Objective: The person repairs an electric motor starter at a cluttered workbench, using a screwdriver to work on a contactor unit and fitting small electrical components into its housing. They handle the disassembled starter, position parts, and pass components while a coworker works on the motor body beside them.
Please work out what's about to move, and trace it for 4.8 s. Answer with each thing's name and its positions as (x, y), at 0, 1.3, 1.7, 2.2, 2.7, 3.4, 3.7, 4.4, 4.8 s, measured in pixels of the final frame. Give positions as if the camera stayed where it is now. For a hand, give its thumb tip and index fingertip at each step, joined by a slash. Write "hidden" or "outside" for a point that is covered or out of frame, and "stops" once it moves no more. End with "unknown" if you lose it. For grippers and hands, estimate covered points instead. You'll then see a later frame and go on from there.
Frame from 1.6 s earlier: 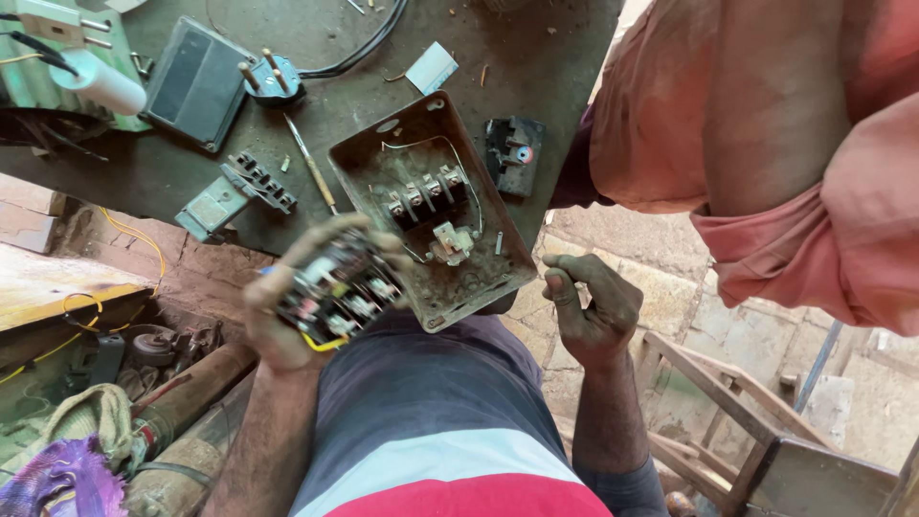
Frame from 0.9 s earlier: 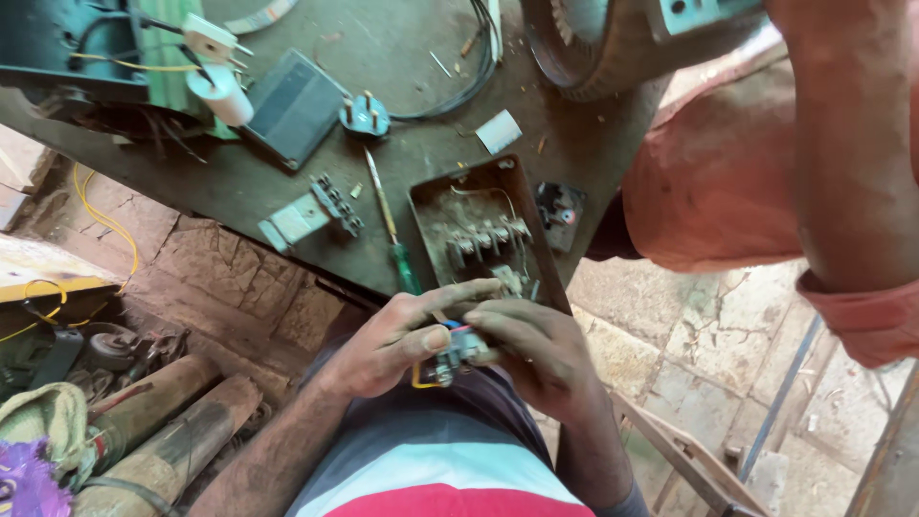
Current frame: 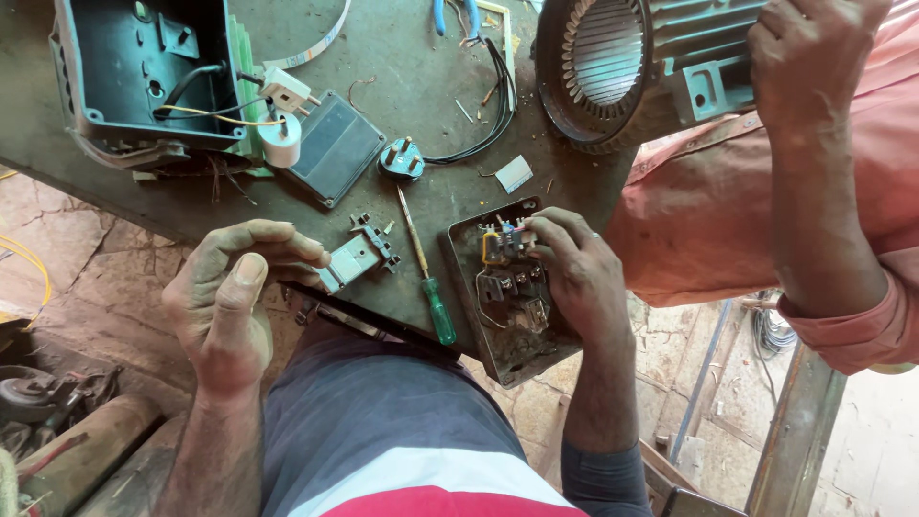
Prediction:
grey contact carrier with black contact bar: (358, 254) (361, 254) (379, 274) (487, 306) (529, 324) (551, 332) (549, 338) (565, 343) (552, 346)
left hand: (248, 259)/(277, 230) (371, 280)/(348, 213) (384, 290)/(376, 218) (498, 322)/(506, 242) (488, 317)/(475, 277) (535, 375)/(565, 301) (517, 358)/(579, 344) (505, 372)/(486, 334) (516, 363)/(516, 335)
right hand: (536, 247)/(532, 218) (566, 276)/(581, 248) (544, 295)/(555, 269) (451, 350)/(543, 273) (527, 381)/(566, 271) (607, 381)/(558, 276) (597, 386)/(549, 298) (608, 365)/(564, 302) (577, 327)/(557, 293)

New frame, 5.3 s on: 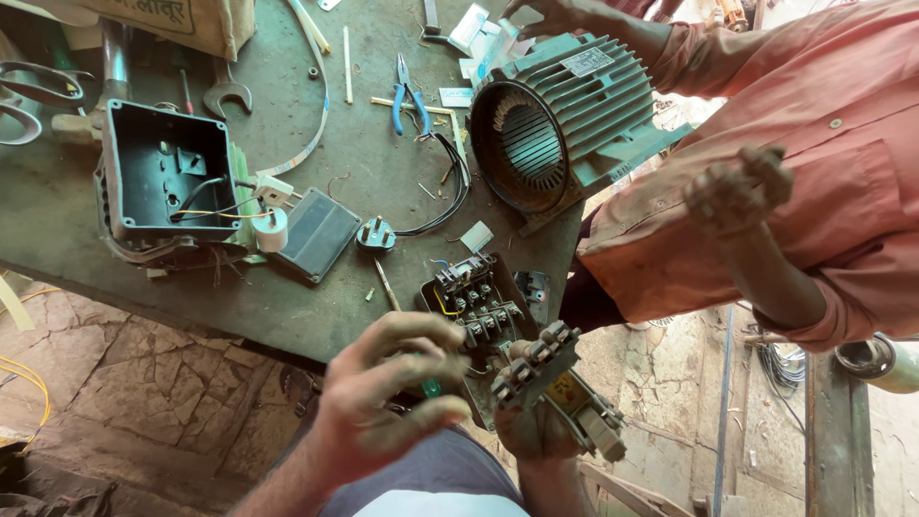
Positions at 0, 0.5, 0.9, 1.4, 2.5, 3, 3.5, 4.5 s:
grey contact carrier with black contact bar: (560, 388) (545, 401) (552, 414) (521, 427) (501, 441) (521, 434) (497, 461) (517, 358)
left hand: (471, 410)/(467, 367) (501, 446)/(519, 374) (476, 460)/(475, 398) (484, 390)/(503, 357) (462, 420)/(470, 399) (461, 354)/(452, 382) (452, 412)/(472, 412) (351, 352)/(364, 338)
right hand: (569, 378)/(542, 336) (677, 63)/(680, 78) (676, 98)/(676, 102) (704, 66)/(695, 75) (634, 91)/(619, 80) (627, 94)/(622, 79) (623, 113)/(628, 77) (545, 397)/(531, 352)

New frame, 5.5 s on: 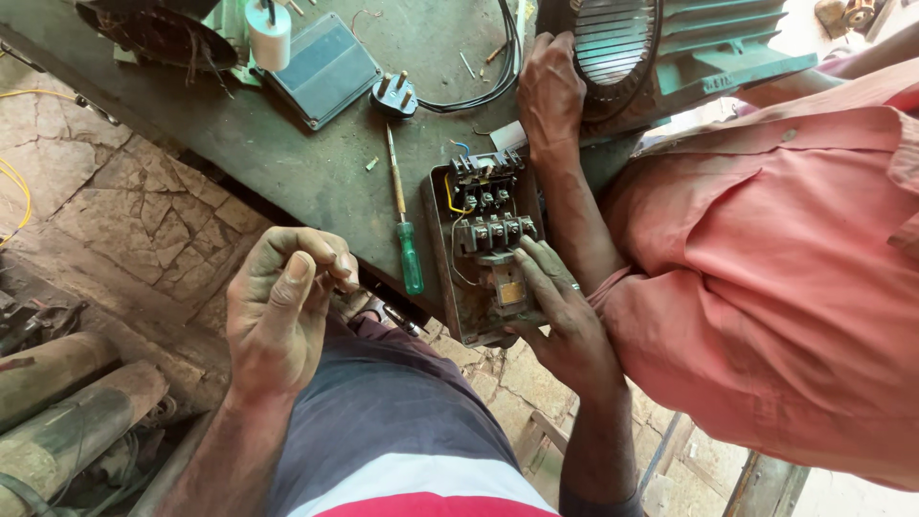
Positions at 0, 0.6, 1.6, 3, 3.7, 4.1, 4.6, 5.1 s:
small black plastic part with round dial: (554, 205) (554, 205) (554, 205) (546, 221) (584, 269) (539, 269) stops
dark grey rectangular cover plate: (324, 70) (324, 70) (324, 70) (324, 70) (324, 70) (327, 73) (336, 83) (326, 113)
left hand: (298, 262)/(325, 257) (304, 252)/(332, 250) (333, 188)/(320, 168) (342, 122)/(313, 40) (337, 117)/(314, 59) (339, 113)/(314, 55) (359, 124)/(305, 55) (350, 165)/(278, 90)
right hand: (508, 330)/(517, 250) (518, 310)/(519, 245) (541, 303)/(569, 267) (540, 252)/(575, 203) (568, 270)/(598, 244) (561, 270)/(597, 231) (563, 272)/(581, 250) (565, 267)/(581, 244)

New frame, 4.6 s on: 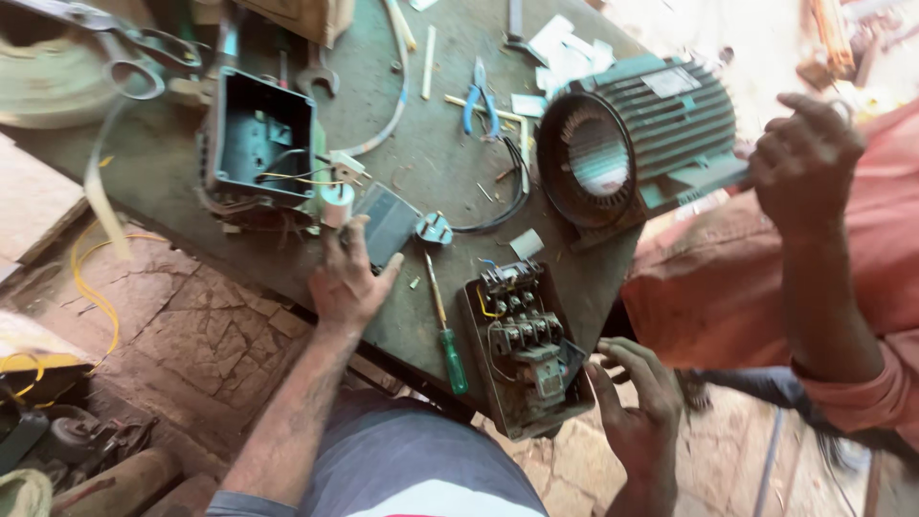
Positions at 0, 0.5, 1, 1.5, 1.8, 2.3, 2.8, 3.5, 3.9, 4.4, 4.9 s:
dark grey rectangular cover plate: (383, 225) (377, 249) (365, 290) (376, 295) (370, 298) (353, 325) (406, 338) (418, 356) (409, 349) stops
left hand: (403, 254)/(360, 211) (398, 288)/(341, 240) (383, 333)/(318, 289) (383, 346)/(320, 282) (355, 352)/(318, 267) (322, 341)/(325, 256) (385, 306)/(405, 296) (402, 340)/(428, 308) (409, 357)/(442, 326) (406, 367)/(433, 316) (390, 364)/(407, 306)
right hand: (591, 366)/(604, 345) (592, 361)/(603, 339) (590, 358)/(599, 338) (570, 367)/(580, 349) (450, 362)/(462, 330) (409, 352)/(417, 337) (464, 339)/(468, 322) (469, 353)/(468, 338) (445, 342)/(455, 323) (447, 336)/(447, 333) (450, 334)/(446, 328)

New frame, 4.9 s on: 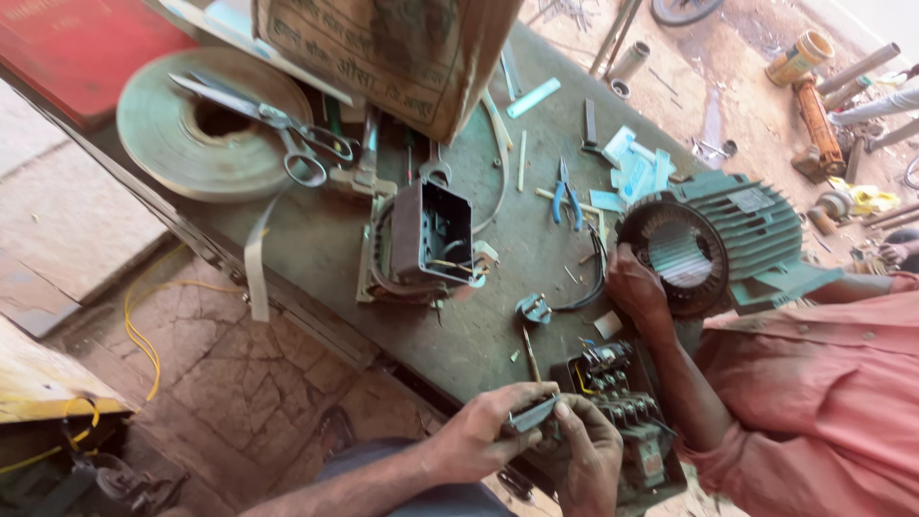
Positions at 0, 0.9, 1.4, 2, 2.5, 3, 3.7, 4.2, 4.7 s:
right hand: (565, 410)/(559, 403) (551, 400)/(545, 397) (557, 398)/(550, 390) (555, 387)/(549, 382) (560, 388)/(555, 383) (554, 394)/(547, 386) (563, 399)/(561, 397) stops

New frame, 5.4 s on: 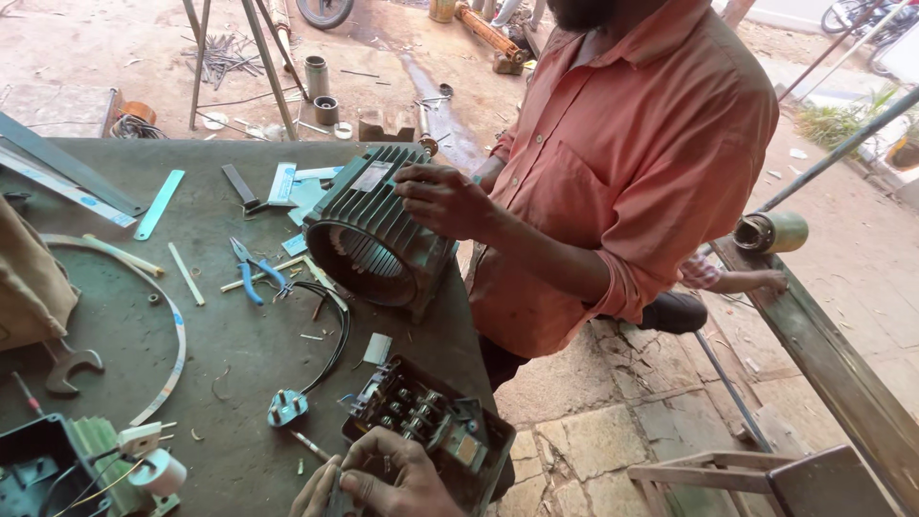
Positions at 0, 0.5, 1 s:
dark grey rectangular cover plate: (342, 497) (311, 495) (278, 492)
left hand: (358, 475)/(340, 432) (356, 455)/(343, 411) (309, 463)/(298, 417)
right hand: (346, 479)/(353, 472) (334, 473)/(342, 479) (302, 473)/(310, 460)

